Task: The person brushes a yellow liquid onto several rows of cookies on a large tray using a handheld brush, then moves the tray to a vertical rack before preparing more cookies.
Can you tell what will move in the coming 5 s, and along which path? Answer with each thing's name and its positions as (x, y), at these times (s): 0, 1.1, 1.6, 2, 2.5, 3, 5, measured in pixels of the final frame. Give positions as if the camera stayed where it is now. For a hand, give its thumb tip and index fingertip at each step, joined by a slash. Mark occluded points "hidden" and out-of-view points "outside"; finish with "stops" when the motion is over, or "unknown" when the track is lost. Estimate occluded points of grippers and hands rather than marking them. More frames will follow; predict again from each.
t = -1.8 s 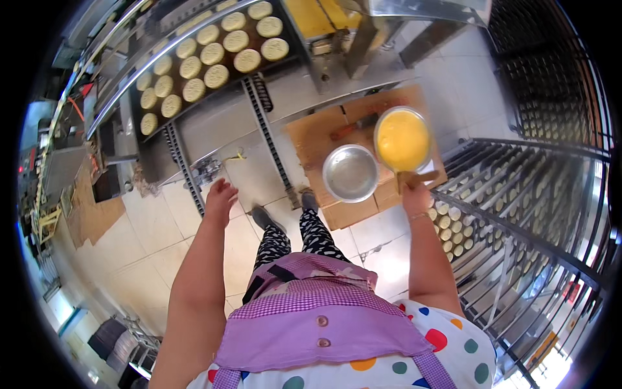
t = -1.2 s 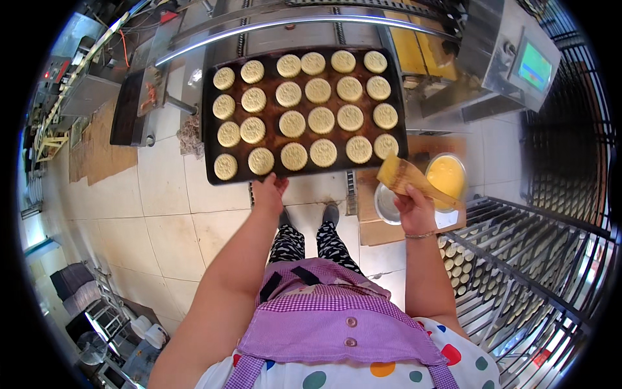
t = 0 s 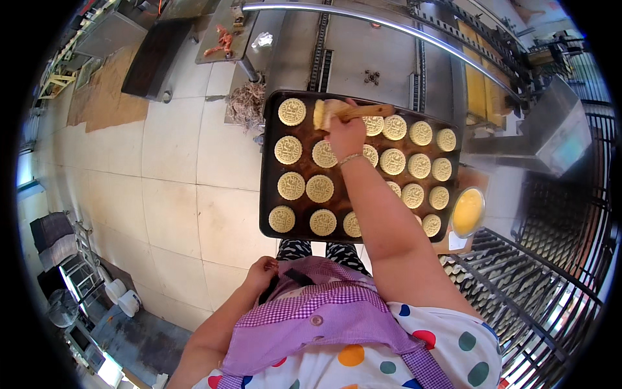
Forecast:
wooden pastry brush: (348, 113) (405, 167) (464, 179) (466, 201) (469, 207) (469, 209) (465, 238)
left hand: (276, 270)/(276, 264) (275, 264)/(277, 258) (327, 201)/(318, 172) (330, 200)/(331, 175) (362, 202)/(371, 181) (365, 169)/(373, 148) (298, 237)/(301, 237)
right hand: (336, 116)/(347, 102) (393, 168)/(396, 165) (456, 180)/(459, 178) (460, 200)/(471, 190) (464, 207)/(474, 198) (465, 209)/(476, 202) (460, 240)/(465, 235)

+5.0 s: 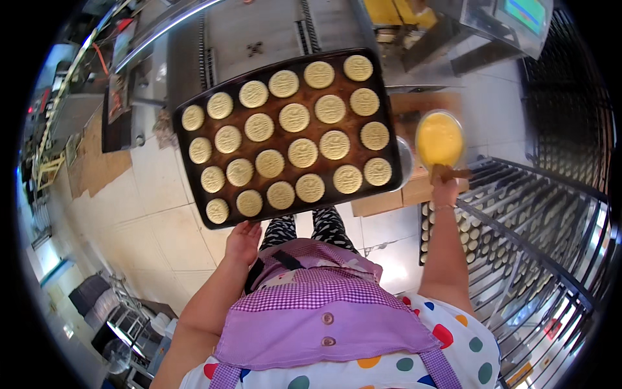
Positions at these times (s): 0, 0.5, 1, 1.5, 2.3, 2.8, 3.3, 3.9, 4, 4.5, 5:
wooden pastry brush: (448, 174) (288, 171) (288, 160) (353, 150) (301, 202) (298, 187) (186, 213) (199, 219) (198, 178) (276, 150) (367, 175)
left hand: (244, 223)/(248, 222) (246, 241)/(245, 234) (226, 252)/(226, 246) (224, 254)/(224, 247) (227, 249)/(227, 242) (223, 258)/(224, 251) (222, 267)/(221, 261) (222, 260)/(222, 254) (222, 255)/(219, 248) (211, 213)/(206, 201) (205, 216)/(201, 204)
right hand: (441, 178)/(447, 170) (294, 173)/(310, 149) (290, 163)/(299, 144) (345, 147)/(355, 148) (302, 201)/(312, 187) (304, 187)/(308, 181) (203, 209)/(201, 197) (217, 210)/(214, 205) (220, 172)/(221, 168) (295, 154)/(295, 148) (369, 175)/(362, 166)

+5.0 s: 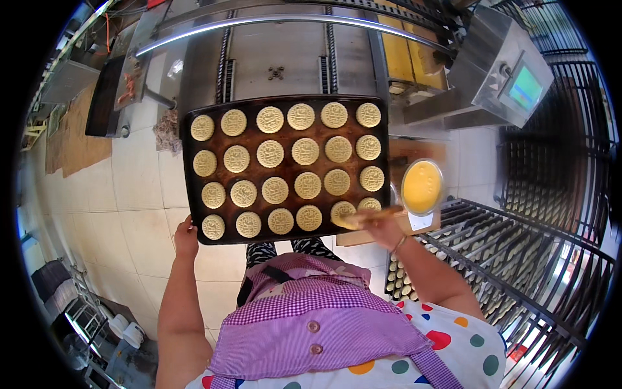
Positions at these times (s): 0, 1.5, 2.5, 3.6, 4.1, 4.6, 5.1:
black baking tray of cookies: (289, 169) (286, 163) (323, 257) (377, 278) (424, 256) stops
left hand: (194, 228)/(191, 215) (193, 207)/(192, 199) (213, 272)/(229, 244) (374, 248)/(373, 232) (409, 238)/(408, 235) (302, 260)/(304, 251) (301, 283)/(305, 274)
right hand: (365, 214)/(359, 205) (395, 196)/(379, 195) (376, 329)/(364, 319) (372, 330)/(360, 324) (394, 313)/(394, 306) (388, 311)/(388, 305) (494, 322)/(503, 314)

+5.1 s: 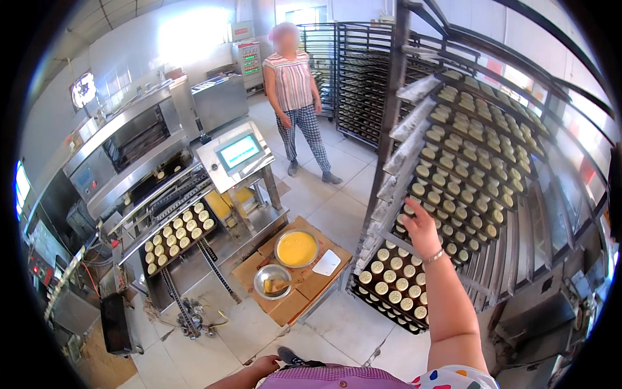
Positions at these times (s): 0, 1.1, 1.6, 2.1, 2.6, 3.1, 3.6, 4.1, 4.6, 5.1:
left hand: (277, 366)/(279, 360) (238, 343)/(242, 338) (235, 364)/(235, 362) (235, 362)/(235, 361) (227, 373)/(226, 371) (228, 371)/(225, 368) (232, 368)/(231, 375) (232, 375)/(232, 367) (238, 376)/(233, 371) (231, 363)/(233, 373)
right hand: (404, 220)/(408, 205) (381, 175)/(385, 178) (384, 176)/(390, 175) (389, 176)/(391, 171) (389, 175)/(391, 171) (392, 174)/(393, 172) stops

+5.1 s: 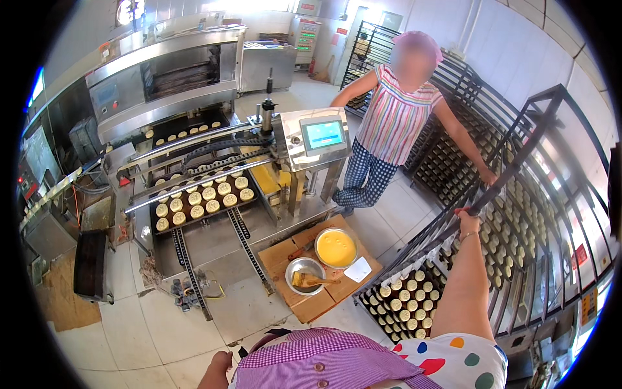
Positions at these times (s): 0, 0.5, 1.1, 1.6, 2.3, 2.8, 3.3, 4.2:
left hand: (232, 352)/(230, 363) (229, 361)/(226, 360) (232, 359)/(228, 363) (236, 356)/(231, 365) (229, 362)/(227, 358) (234, 360)/(232, 366) (233, 359)/(230, 360) (228, 356)/(224, 352)

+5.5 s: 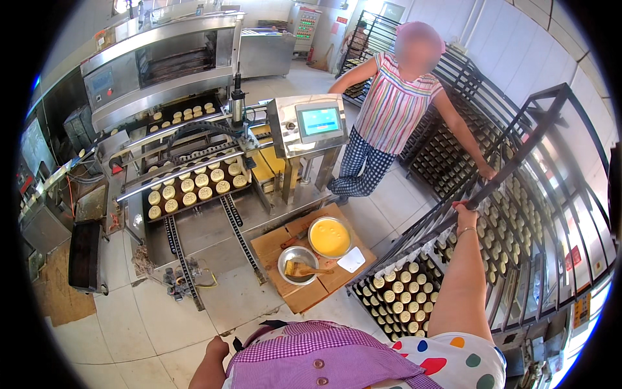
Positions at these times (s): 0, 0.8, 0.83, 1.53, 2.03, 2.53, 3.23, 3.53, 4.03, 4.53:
left hand: (222, 345)/(219, 341) (223, 343)/(218, 339) (222, 343)/(218, 339) (223, 340)/(217, 336) (229, 348)/(223, 344) (245, 358)/(236, 355) (250, 373)/(237, 368) (256, 376)/(244, 372) (253, 386)/(242, 388) (241, 360)/(236, 361)
right hand: (457, 206)/(460, 203) (458, 206)/(461, 203) (458, 206)/(460, 203) (456, 206)/(458, 203) (455, 205)/(458, 203) (449, 201)/(453, 201) (445, 199)/(449, 197) stops

